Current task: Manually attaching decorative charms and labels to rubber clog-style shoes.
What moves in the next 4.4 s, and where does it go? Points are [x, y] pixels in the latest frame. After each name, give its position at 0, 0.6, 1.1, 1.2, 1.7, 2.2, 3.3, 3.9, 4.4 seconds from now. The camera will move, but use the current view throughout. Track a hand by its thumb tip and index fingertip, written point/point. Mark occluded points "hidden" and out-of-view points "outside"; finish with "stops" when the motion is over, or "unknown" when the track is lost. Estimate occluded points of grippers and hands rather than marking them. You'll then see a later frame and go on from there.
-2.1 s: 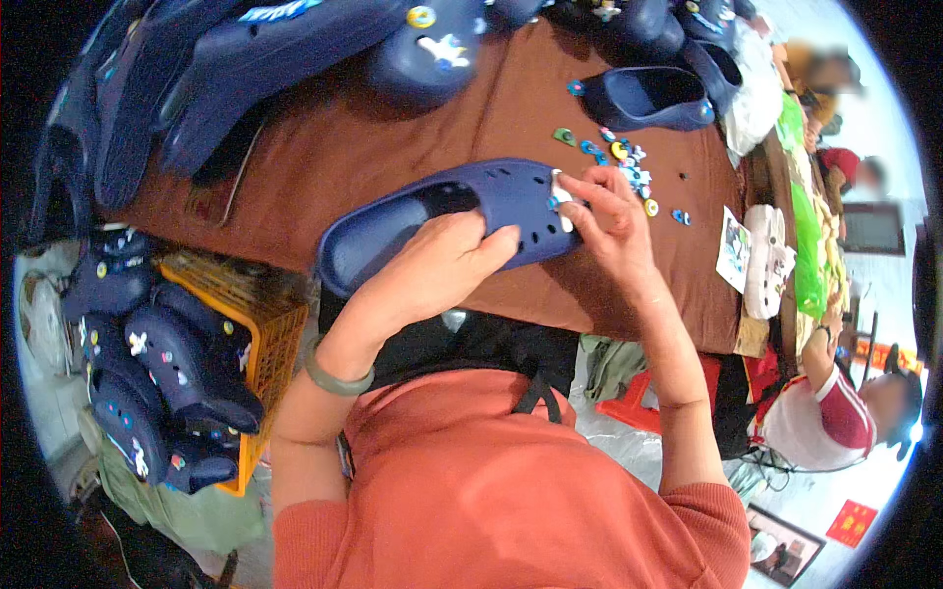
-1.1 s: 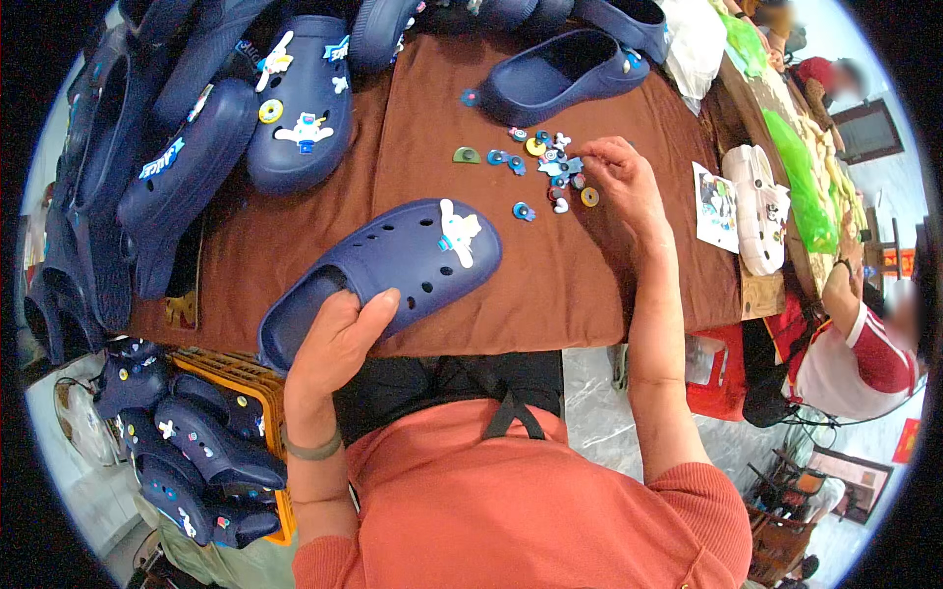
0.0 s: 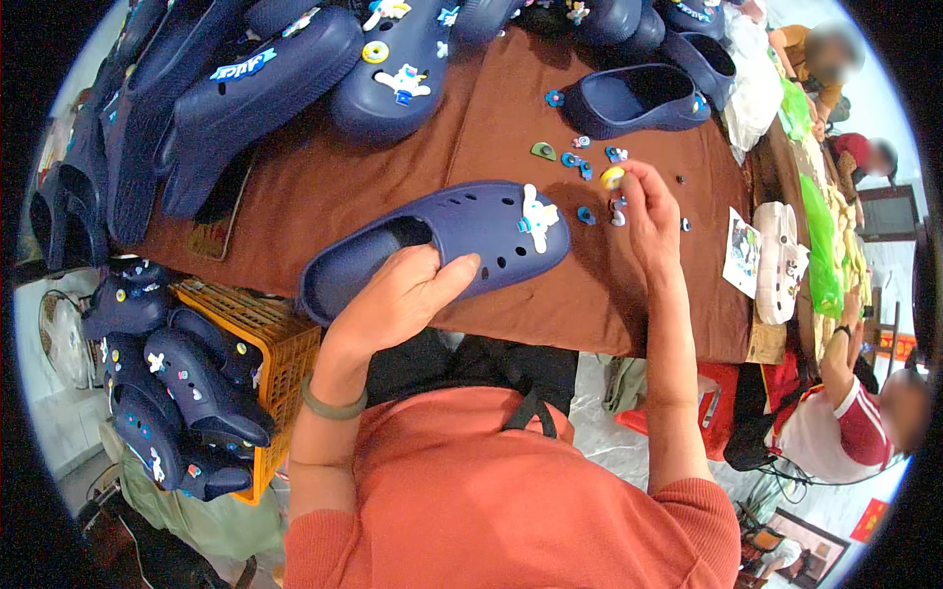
navy clog with bunny charm: [439, 247] [427, 247] [421, 247] [420, 248] [428, 245] [441, 246] [423, 248] stops
yellow ring charm: [611, 177] [529, 245] [537, 255] [536, 256] [546, 267] hidden hidden hidden hidden
white heart charm: [620, 218] [620, 218] [620, 218] [620, 218] [620, 218] [620, 218] [522, 243] stops
left hand: [468, 266]/[453, 282] [480, 261]/[472, 269] [482, 261]/[476, 266] [481, 260]/[477, 263] [483, 255]/[480, 262] [465, 249]/[449, 279] [476, 247]/[471, 266] [475, 252]/[474, 266] [477, 255]/[465, 273]
right hand: [619, 182]/[610, 176] [536, 246]/[532, 229] [548, 253]/[540, 243] [549, 254]/[538, 244] [543, 267]/[533, 254] [592, 267]/[589, 256] [536, 261]/[532, 246] [529, 263]/[528, 244] [526, 262]/[530, 246]

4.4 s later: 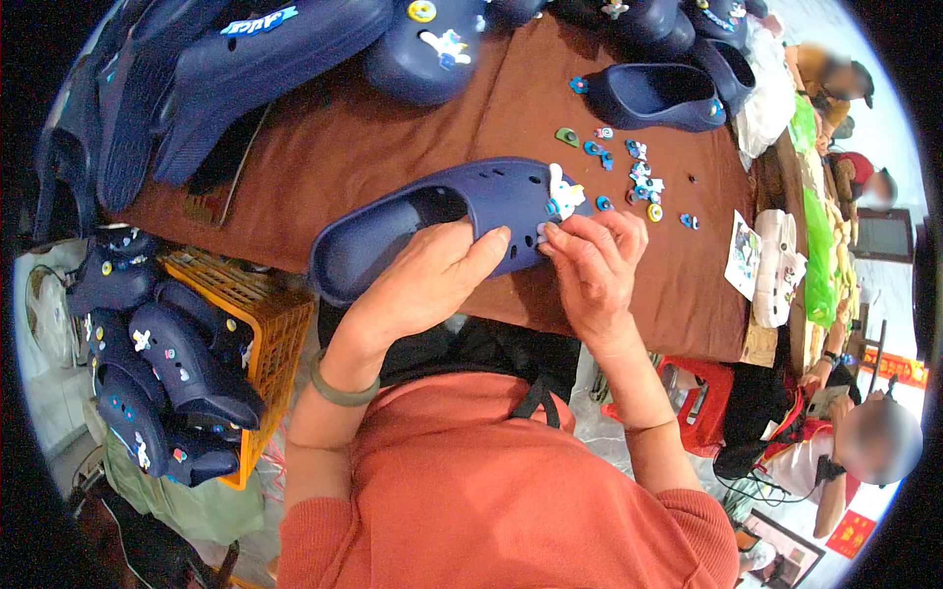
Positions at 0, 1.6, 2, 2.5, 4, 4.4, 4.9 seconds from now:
navy clog with bunny charm: [445, 224] [474, 229] [459, 228] [444, 224] [434, 221] stops
yellow ring charm: hidden [623, 256] [612, 248] [522, 258] [522, 252] [521, 255] [510, 249]
left hand: [497, 237]/[479, 255] [481, 242]/[474, 253] [480, 230]/[462, 259] [499, 221]/[507, 248] [502, 223]/[510, 235] [505, 221]/[484, 257] [507, 219]/[489, 253]
right hand: [543, 247]/[551, 231] [615, 228]/[612, 201] [606, 260]/[619, 233] [519, 276]/[531, 253] [523, 268]/[544, 245] [525, 271]/[544, 245] [510, 266]/[526, 239]

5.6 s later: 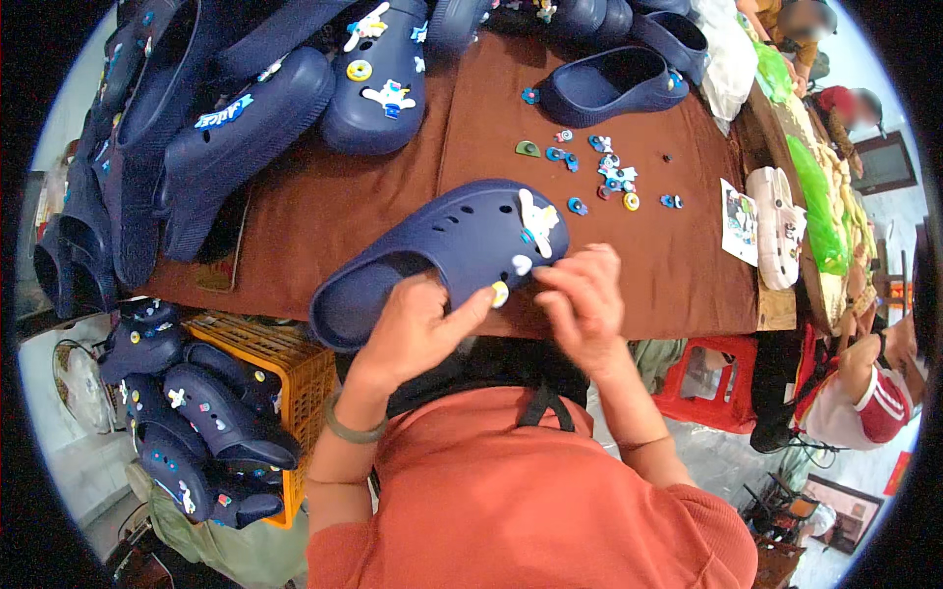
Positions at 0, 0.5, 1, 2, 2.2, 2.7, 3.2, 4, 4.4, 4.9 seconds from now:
navy clog with bunny charm: [439, 259] [457, 273] [447, 278] [436, 276] [437, 277] [430, 265] [444, 265] [444, 268] [435, 271] [428, 274]
white bunny charm: [538, 222] [544, 261] [561, 262] hidden hidden hidden [540, 235] [549, 244] [550, 242] hidden
yellow ring charm: [498, 293] [499, 324] [510, 327] [517, 319] [518, 321] [498, 308] [499, 308] [504, 313] [507, 311] [512, 315]
white heart charm: [522, 264] [523, 297] [534, 299] hidden hidden hidden [522, 278] [529, 284] [529, 282] hidden
pink and blue lollipop charm: [667, 200] [667, 200] [663, 204] [468, 241] [468, 245] [466, 223] [466, 219] [475, 229] stops
small white charm: hidden hidden hidden hidden hidden hidden hidden [612, 153] [583, 178] [466, 250]
left hand: [490, 296]/[486, 283] [494, 335]/[490, 307] [507, 342]/[506, 298] [506, 340]/[499, 287] [504, 341]/[500, 293] [491, 321]/[483, 300] [491, 319]/[488, 293] [499, 323]/[492, 293] [503, 322]/[489, 293] [505, 334]/[489, 305]
right hand: [539, 289]/[549, 271] [689, 205]/[688, 195] [664, 207]/[672, 199] [512, 281]/[493, 242] [509, 286]/[492, 247] [512, 245]/[510, 215] [621, 149]/[621, 147] [615, 161]/[617, 150] [578, 188]/[574, 173] [481, 268]/[467, 250]

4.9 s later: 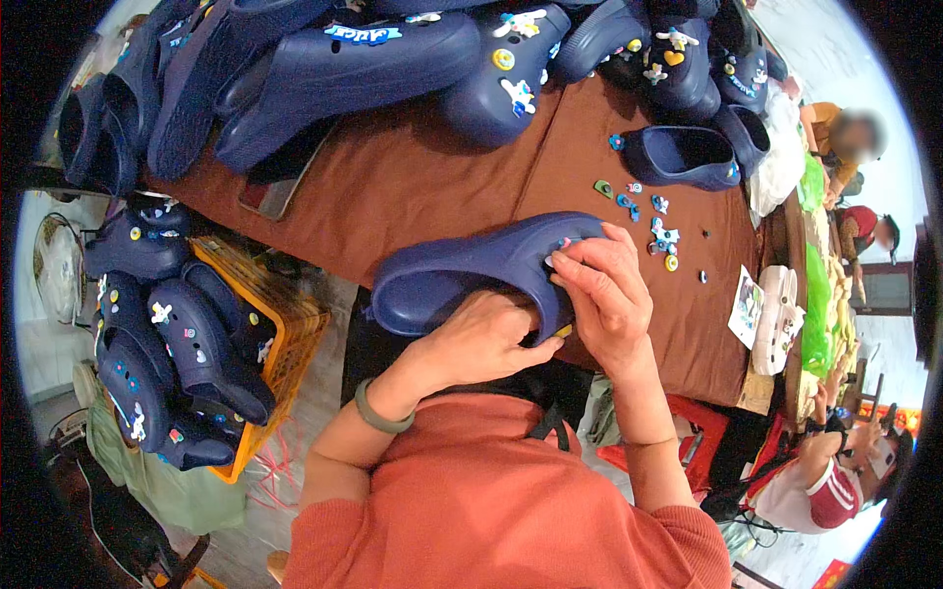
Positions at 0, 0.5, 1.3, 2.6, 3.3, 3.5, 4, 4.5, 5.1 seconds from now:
navy clog with bunny charm: [498, 271] [498, 272] [485, 258] [521, 238] [497, 238] [497, 236] [491, 203] [486, 201] [505, 205]
white bunny charm: hidden hidden hidden [601, 224] [603, 220] [601, 218] [553, 111] stops
yellow ring charm: [564, 331] [564, 318] [562, 297] [540, 263] [552, 260] [552, 259] [549, 201] [539, 202] [536, 221]
white heart charm: hidden hidden [582, 280] [564, 248] [575, 244] [575, 242] [564, 181] [556, 182] [556, 198]
pink and blue lollipop charm: [564, 244] [561, 243] [546, 213] [528, 193] [534, 188] [533, 186] [508, 144] stops
small white charm: [551, 261] [535, 265] [530, 225] [509, 196] [516, 189] [515, 188] [493, 150] [484, 147] [485, 162]
left hand: [555, 346]/[544, 317] [557, 343]/[542, 320] [561, 307]/[539, 300] [465, 221]/[469, 239] [380, 253]/[380, 284] [369, 257]/[373, 285] [363, 269]/[377, 283] [345, 252]/[354, 278] [415, 213]/[416, 195]
right hand: [555, 281]/[557, 261] [561, 294]/[542, 268] [572, 244]/[560, 227] [629, 177]/[623, 171] [624, 175]/[615, 167] [623, 176]/[614, 169] [624, 177]/[615, 169] [620, 176]/[612, 169] [613, 181]/[609, 175]

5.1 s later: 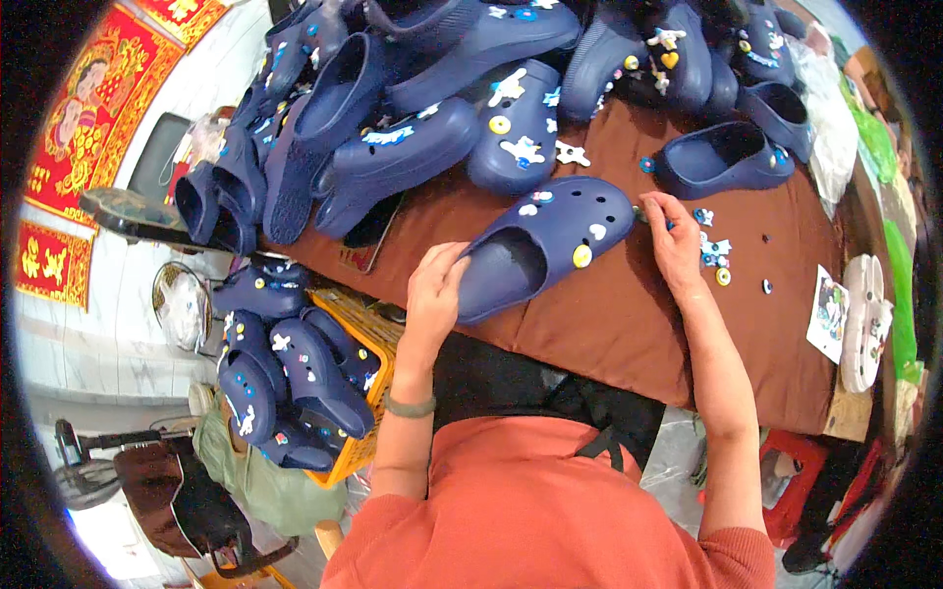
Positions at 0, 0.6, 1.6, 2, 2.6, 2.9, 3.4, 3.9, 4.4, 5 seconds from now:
navy clog with bunny charm: [542, 246] [546, 279] stops
white bunny charm: [572, 153] [572, 153] [628, 221] [612, 246] [600, 249] [603, 249] [610, 251] [614, 249] [614, 259] [615, 262]
yellow ring charm: [582, 256] [573, 303] [600, 304] [607, 304] [614, 306] [616, 306] [622, 306] [618, 299] [621, 300] [592, 310]
white heart charm: [597, 231] [598, 283] [622, 283] [627, 284] [632, 286] [635, 284] [640, 284] [638, 281] [640, 281] [616, 290]
pink and blue lollipop charm: [542, 196] [554, 237] [573, 235] [578, 234] [579, 235] [580, 234] [586, 233] [585, 229] [586, 230] [571, 242]
small white charm: [528, 211] [534, 244] [555, 241] [561, 239] [563, 242] [563, 240] [570, 237] [568, 233] [570, 236] [552, 247]
left hand: [464, 262]/[465, 248] [462, 272]/[463, 259] [576, 283]/[569, 278] [579, 286]/[567, 286] [580, 288]/[571, 295] [581, 288]/[568, 302] [580, 291]/[574, 297] [581, 284]/[575, 291] [580, 285]/[577, 291] [570, 293]/[561, 301]
right hand: [647, 203]/[643, 198] [622, 223]/[622, 225] [629, 236]/[635, 219] [639, 258]/[634, 242] [644, 281]/[629, 256] [639, 262]/[628, 252] [649, 260]/[632, 246] [631, 262]/[638, 239] [628, 249]/[634, 240] [632, 264]/[624, 251]

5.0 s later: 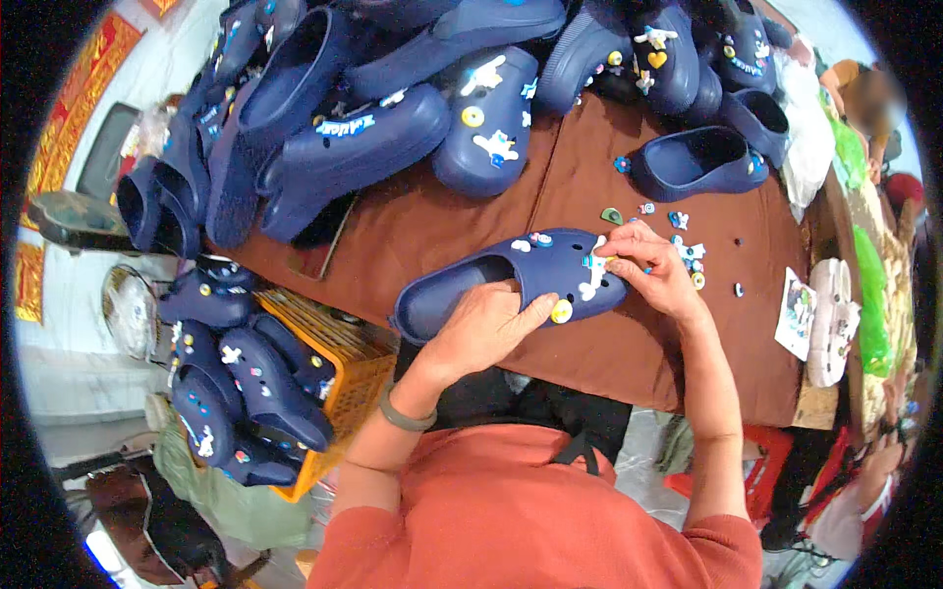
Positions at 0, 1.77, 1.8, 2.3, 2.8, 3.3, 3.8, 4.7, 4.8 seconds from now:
navy clog with bunny charm: [511, 280] [166, 203] [169, 181] [215, 189] [229, 146] hidden hidden hidden hidden
yellow ring charm: [561, 311] [129, 216] [131, 180] hidden hidden hidden hidden hidden hidden
navy clog with Alice labels: [756, 122] [756, 122] [756, 122] [756, 122] [756, 122] [764, 126] [784, 131] [528, 289] [533, 289]
left hand: [547, 299]/[534, 305] [215, 277]/[222, 265] [200, 262]/[208, 251] [190, 158]/[193, 150] [241, 59]/[246, 46] [732, 122]/[732, 93] [723, 84]/[718, 66] [542, 324]/[540, 289] [571, 309]/[575, 281]
right hand: [609, 266]/[601, 252] [606, 243]/[600, 233] [604, 243]/[598, 232] [596, 243]/[591, 232] [627, 210]/[614, 212] [680, 182]/[665, 185] [704, 189]/[676, 175] [622, 254]/[607, 210] [627, 247]/[618, 207]

